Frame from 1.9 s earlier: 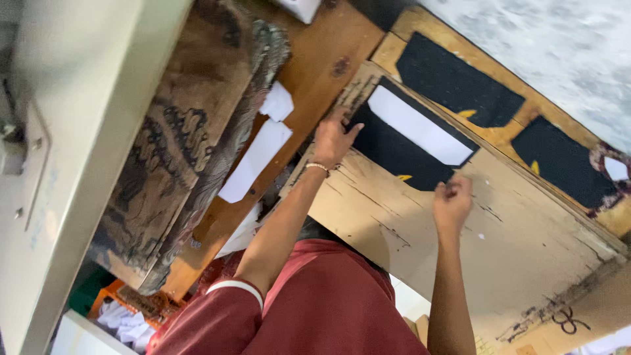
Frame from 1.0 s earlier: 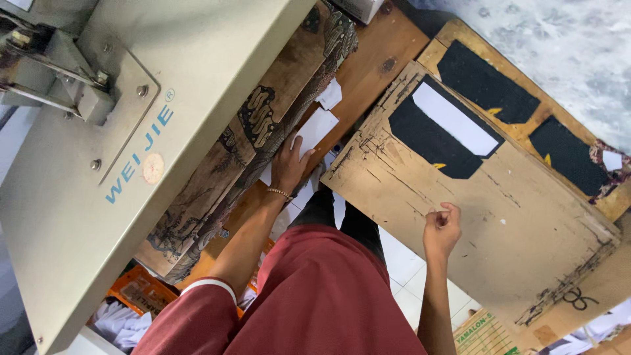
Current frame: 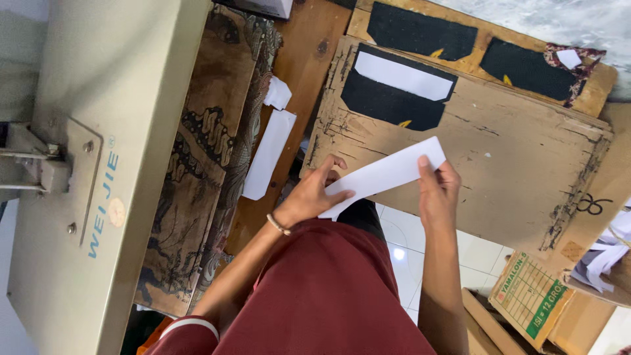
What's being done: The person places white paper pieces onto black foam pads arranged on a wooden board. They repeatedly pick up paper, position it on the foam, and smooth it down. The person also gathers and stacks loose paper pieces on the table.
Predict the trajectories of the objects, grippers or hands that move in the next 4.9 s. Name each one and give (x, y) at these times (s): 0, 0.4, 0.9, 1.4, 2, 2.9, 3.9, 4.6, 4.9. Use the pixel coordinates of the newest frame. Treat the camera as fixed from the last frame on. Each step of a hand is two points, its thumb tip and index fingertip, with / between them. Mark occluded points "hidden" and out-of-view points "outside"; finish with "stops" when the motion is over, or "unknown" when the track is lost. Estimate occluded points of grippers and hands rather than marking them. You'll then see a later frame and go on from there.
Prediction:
white paper strip: (383, 177) (389, 143) (394, 106) (393, 102) (394, 99) (395, 94) (395, 92) (394, 90) (390, 87)
left hand: (350, 195)/(342, 172) (345, 133)/(333, 122) (349, 96)/(342, 92) (349, 95)/(340, 93) (349, 91)/(341, 91) (350, 87)/(342, 84) (350, 87)/(344, 81) (351, 84)/(344, 80) (344, 85)/(335, 77)
right hand: (424, 161)/(420, 156) (428, 161)/(428, 163) (428, 125)/(427, 128) (430, 124)/(430, 130) (433, 122)/(433, 126) (433, 118)/(435, 124) (434, 116)/(435, 122) (436, 111)/(442, 115) (403, 36)/(407, 24)

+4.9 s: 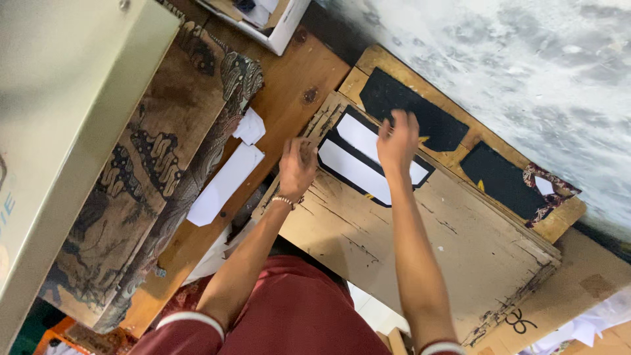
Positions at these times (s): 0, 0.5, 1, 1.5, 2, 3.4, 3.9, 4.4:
black pad with yellow mark: (419, 110) (416, 116) (417, 102) (474, 167) (347, 208) (350, 189) stops
left hand: (314, 152)/(307, 141) (311, 162)/(305, 153) (423, 118)/(402, 99) (464, 182)/(473, 176) (308, 180)/(299, 178) (246, 186)/(228, 169) (242, 193)/(222, 168) (241, 207)/(229, 201)
right hand: (387, 122)/(394, 113) (378, 104)/(380, 99) (410, 114)/(413, 115) (453, 187)/(468, 169) (379, 231)/(380, 229) (360, 248)/(369, 241) (346, 257)/(353, 250) (316, 249)/(321, 244)

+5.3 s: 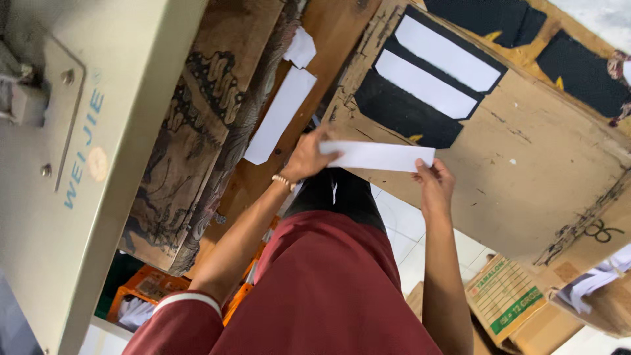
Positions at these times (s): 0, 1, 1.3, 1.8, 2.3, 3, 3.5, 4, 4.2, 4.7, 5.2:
white paper strip: (377, 156) (403, 121) (403, 119) (405, 116) (406, 112) (409, 117) stops
black pad with yellow mark: hidden hidden hidden hidden hidden outside outside outside outside (513, 112) (381, 152)
left hand: (341, 154)/(334, 131) (360, 99)/(352, 91) (359, 98)/(350, 91) (363, 93)/(354, 87) (364, 92)/(356, 86) (364, 85)/(356, 81) (351, 88)/(345, 87) (457, 9)/outside outside (523, 73)/(529, 64) (348, 124)/(340, 116)
right hand: (418, 160)/(418, 157) (435, 149)/(435, 153) (436, 149)/(436, 154) (439, 147)/(440, 154) (441, 144)/(443, 151) (466, 44)/(473, 33) outside outside (519, 6)/outside (509, 148)/(518, 132) (414, 176)/(422, 188)

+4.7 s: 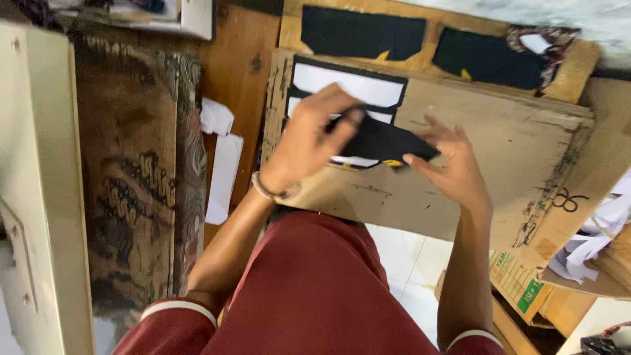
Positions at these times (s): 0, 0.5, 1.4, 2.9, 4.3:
black pad with yellow mark: (383, 139) (326, 178) (329, 165) (312, 159) (312, 159)
white paper strip: (224, 178) (224, 178) (224, 178) (325, 201) (330, 169)
left hand: (353, 119)/(356, 110) (286, 163)/(278, 158) (280, 153)/(269, 148) (293, 220)/(284, 213) (288, 162)/(276, 157)
right hand: (408, 162)/(411, 145) (366, 190)/(378, 199) (379, 177)/(386, 179) (345, 191)/(346, 189) (376, 176)/(378, 182)

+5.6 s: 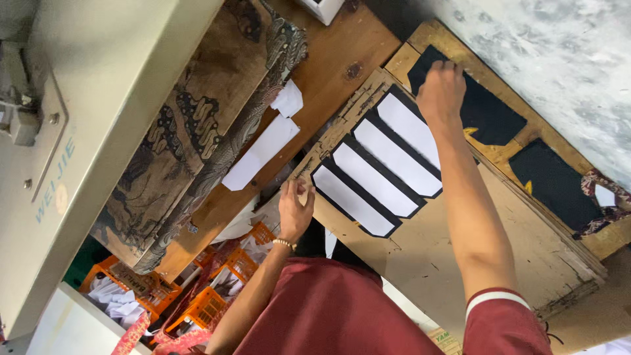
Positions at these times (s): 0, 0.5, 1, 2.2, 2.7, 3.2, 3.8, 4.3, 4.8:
black pad with yellow mark: (471, 101) (465, 90) (539, 168) (342, 242) (339, 209) (339, 207) (397, 222) (501, 208) (501, 206)
left hand: (313, 190)/(304, 184) (314, 183)/(304, 179) (504, 208)/(495, 151) (316, 209)/(306, 208) (306, 179)/(301, 177) (309, 177)/(304, 174) (359, 193)/(354, 188) (465, 177)/(465, 168) (462, 170)/(465, 161)
right hand: (426, 82)/(434, 69) (458, 76)/(458, 68) (546, 181)/(547, 184) (367, 266)/(380, 252) (372, 235)/(378, 240) (378, 234)/(382, 238) (440, 251)/(441, 250) (538, 238)/(555, 242) (536, 231)/(550, 234)

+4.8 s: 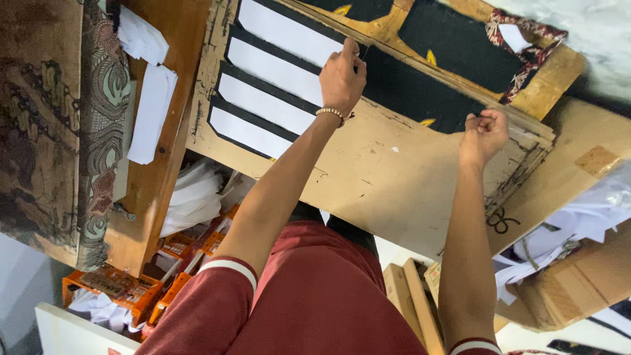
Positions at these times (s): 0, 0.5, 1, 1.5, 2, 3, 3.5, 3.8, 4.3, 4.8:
white paper strip: (152, 113) (152, 113) (152, 113) (154, 96) (154, 113) (415, 104) (413, 98) (411, 97) (415, 97) (420, 99)
left hand: (362, 61)/(357, 48) (360, 59)/(355, 46) (210, 86)/(187, 77) (174, 111)/(144, 81) (167, 130)/(159, 120) (363, 77)/(355, 59) (355, 76)/(352, 62) (356, 74)/(350, 61) (360, 75)/(354, 62) (365, 76)/(362, 64)
right hand: (469, 109)/(482, 106) (472, 105)/(485, 102) (460, 146)/(464, 143) (399, 129)/(402, 129) (338, 129)/(342, 125) (456, 125)/(457, 131) (450, 124)/(451, 131) (449, 124)/(452, 131) (456, 128)/(457, 134) (463, 126)/(464, 132)

